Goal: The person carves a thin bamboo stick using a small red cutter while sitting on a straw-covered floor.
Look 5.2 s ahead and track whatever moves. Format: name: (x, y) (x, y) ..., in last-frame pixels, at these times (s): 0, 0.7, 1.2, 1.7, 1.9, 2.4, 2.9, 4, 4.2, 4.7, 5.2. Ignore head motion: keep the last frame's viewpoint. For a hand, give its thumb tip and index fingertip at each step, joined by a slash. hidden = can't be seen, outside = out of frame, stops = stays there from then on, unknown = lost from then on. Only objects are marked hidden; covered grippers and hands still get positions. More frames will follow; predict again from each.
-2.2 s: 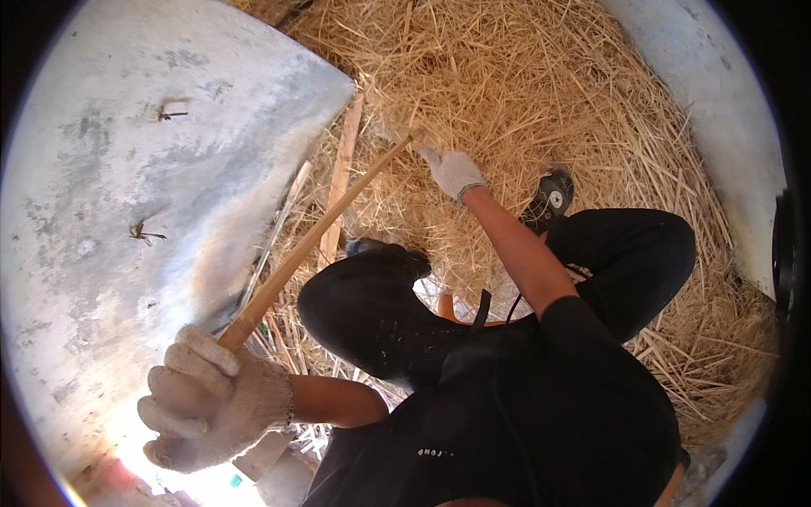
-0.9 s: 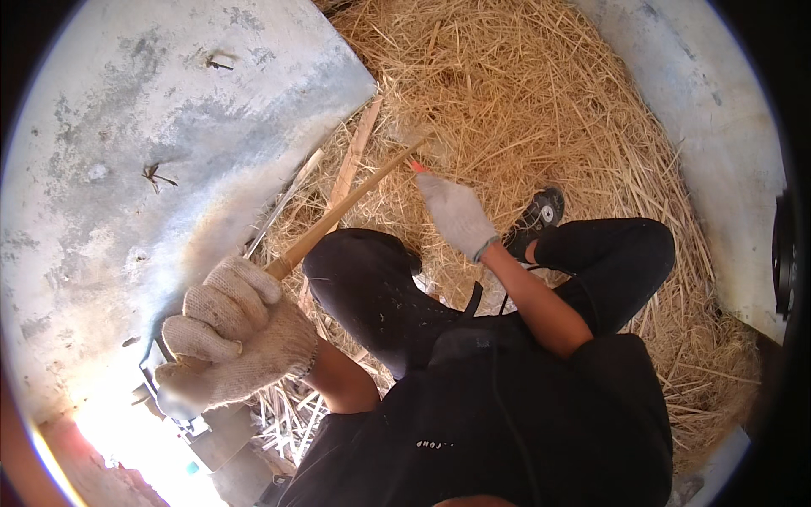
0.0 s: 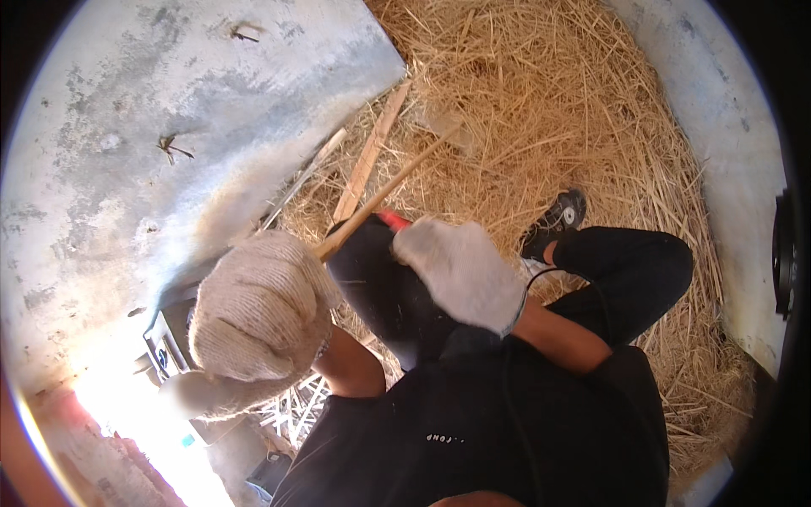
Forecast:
thin bamboo stick: (373, 204) (375, 205) (381, 201) (384, 189) (375, 195) (378, 175) (373, 185) (376, 175) (367, 186) (371, 194) (377, 194)
small red cutter: (393, 221) (378, 228) (400, 193) (405, 171) (441, 157) (429, 150) (455, 150) (422, 156) (402, 189) (408, 185) (440, 164)
left hand: (193, 377)/(271, 356) (174, 380)/(266, 369) (164, 378)/(262, 366) (156, 365)/(248, 358) (160, 369)/(253, 359) (147, 332)/(222, 337) (151, 352)/(239, 348) (166, 331)/(221, 346) (148, 347)/(226, 361) (171, 353)/(242, 363) (173, 353)/(240, 365)
right hand: (399, 251)/(412, 246) (378, 245)/(397, 243) (415, 206)/(420, 210) (413, 181)/(428, 195) (452, 157)/(458, 184) (429, 160)/(438, 165) (458, 162)/(460, 168) (425, 161)/(440, 183) (415, 184)/(430, 200) (418, 184)/(431, 196) (425, 177)/(437, 188)

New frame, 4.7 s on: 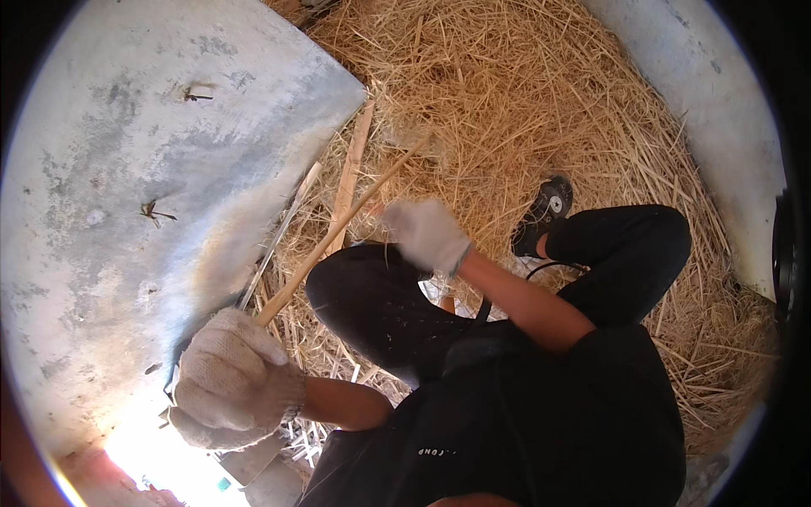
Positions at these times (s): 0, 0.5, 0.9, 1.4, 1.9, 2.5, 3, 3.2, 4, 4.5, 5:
thin bamboo stick: (329, 237) (334, 237) (333, 241) (335, 235) (326, 232) (323, 245) (316, 228) (313, 218) stops
small red cutter: (381, 210) (410, 183) (371, 228) (376, 212) (361, 217) (398, 177) (451, 158) (410, 181) (433, 156) (427, 149) (458, 177)
left hand: (174, 410)/(238, 411) (176, 410)/(237, 413) (175, 418)/(244, 418) (168, 415)/(237, 417) (160, 391)/(217, 408) (160, 417)/(231, 419) (139, 387)/(203, 399) (135, 374)/(194, 388) (140, 383)/(188, 389) (128, 375)/(192, 391) (138, 373)/(203, 384)
right hand: (389, 209)/(407, 216) (397, 200)/(413, 206) (384, 217)/(407, 221) (388, 208)/(409, 212) (373, 226)/(386, 215) (407, 194)/(410, 198) (454, 172)/(464, 180) (414, 191)/(426, 196) (441, 150)/(450, 176) (423, 150)/(439, 177) (453, 174)/(464, 199)

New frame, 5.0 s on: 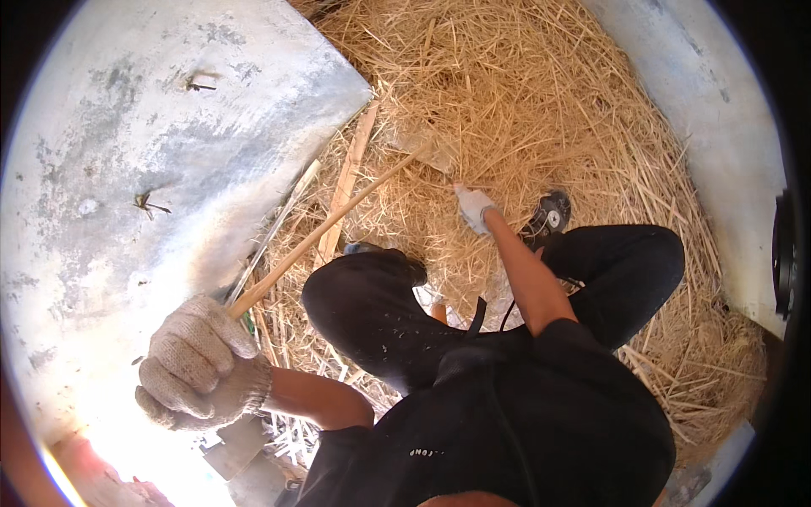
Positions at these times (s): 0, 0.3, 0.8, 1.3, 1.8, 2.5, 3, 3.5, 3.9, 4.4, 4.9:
thin bamboo stick: (313, 236) (315, 249) (306, 277) (305, 294) (299, 296) (322, 283) (315, 259) (318, 261) (332, 256) (341, 256) (314, 251)
small red cutter: (457, 185) (424, 173) (406, 197) (371, 240) (346, 238) (432, 188) (387, 196) (405, 190) (425, 182) (429, 175) (442, 163)
left hand: (139, 393)/(204, 403) (153, 408)/(208, 413) (162, 415)/(223, 425) (168, 429)/(243, 442) (154, 408)/(218, 421) (172, 429)/(245, 441) (156, 413)/(226, 422) (170, 430)/(233, 429) (203, 455)/(256, 440) (214, 462)/(260, 434) (154, 403)/(201, 417)
right hand: (454, 182)/(462, 207) (427, 183)/(447, 199) (407, 216)/(412, 220) (377, 275)/(379, 268) (372, 239)/(382, 238) (428, 199)/(444, 218) (400, 196)/(411, 200) (412, 199)/(419, 203) (432, 190)/(435, 198) (438, 183)/(448, 194) (445, 178)/(454, 199)

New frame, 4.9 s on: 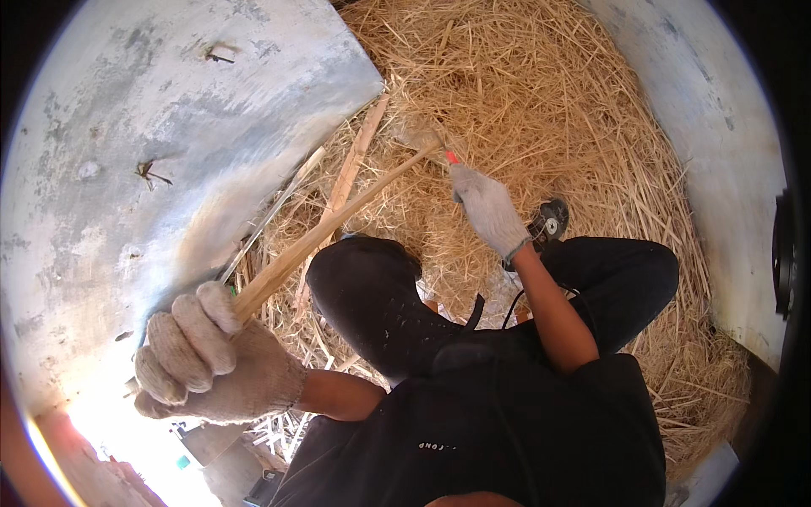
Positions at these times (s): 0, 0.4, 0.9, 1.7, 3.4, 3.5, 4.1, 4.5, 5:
thin bamboo stick: (328, 226) (342, 259) (348, 257) (318, 252) (342, 311) (340, 317) (362, 346) (406, 351) (376, 275)
small red cutter: (451, 158) (391, 222) (413, 193) (363, 245) (400, 250) (403, 251) (372, 263) (396, 240) (383, 251)
left hand: (141, 375)/(191, 393) (180, 448)/(262, 444) (164, 431)/(254, 440) (136, 383)/(202, 406) (161, 417)/(246, 431) (164, 420)/(251, 434) (187, 446)/(281, 452) (214, 480)/(326, 470) (186, 448)/(270, 451)
right hand: (454, 173)/(459, 196) (394, 239)/(419, 245) (410, 215)/(428, 222) (368, 258)/(391, 258) (398, 272)/(411, 273) (396, 275)/(410, 275) (385, 282)/(404, 298) (424, 254)/(438, 257) (381, 269)/(396, 259)

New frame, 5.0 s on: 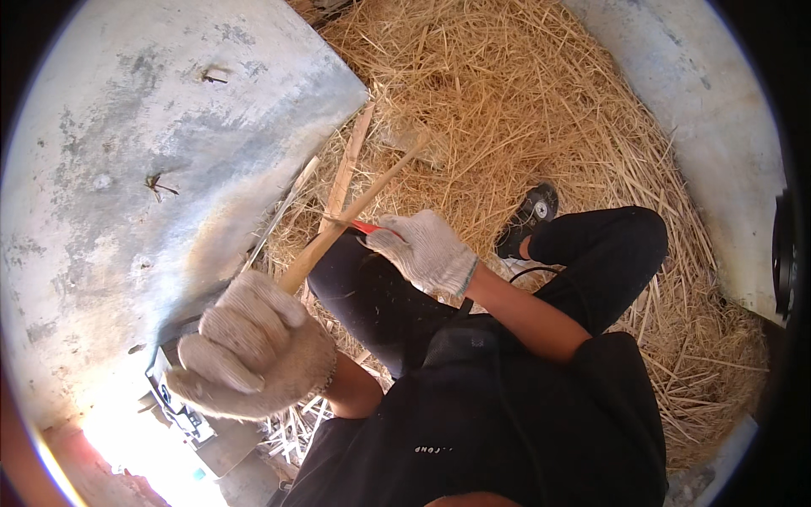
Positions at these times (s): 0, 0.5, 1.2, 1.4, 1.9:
thin bamboo stick: (342, 221) (315, 231) (346, 209) (330, 208) (305, 227)
small red cutter: (367, 228) (372, 231) (375, 207) (390, 198) (373, 189)
left hand: (173, 371)/(248, 381) (153, 343)/(231, 368) (160, 368)/(247, 377) (153, 337)/(214, 358) (146, 343)/(211, 352)
right hand: (365, 242)/(382, 236) (357, 253)/(380, 257) (385, 213)/(396, 217) (389, 205)/(409, 208) (371, 206)/(391, 225)

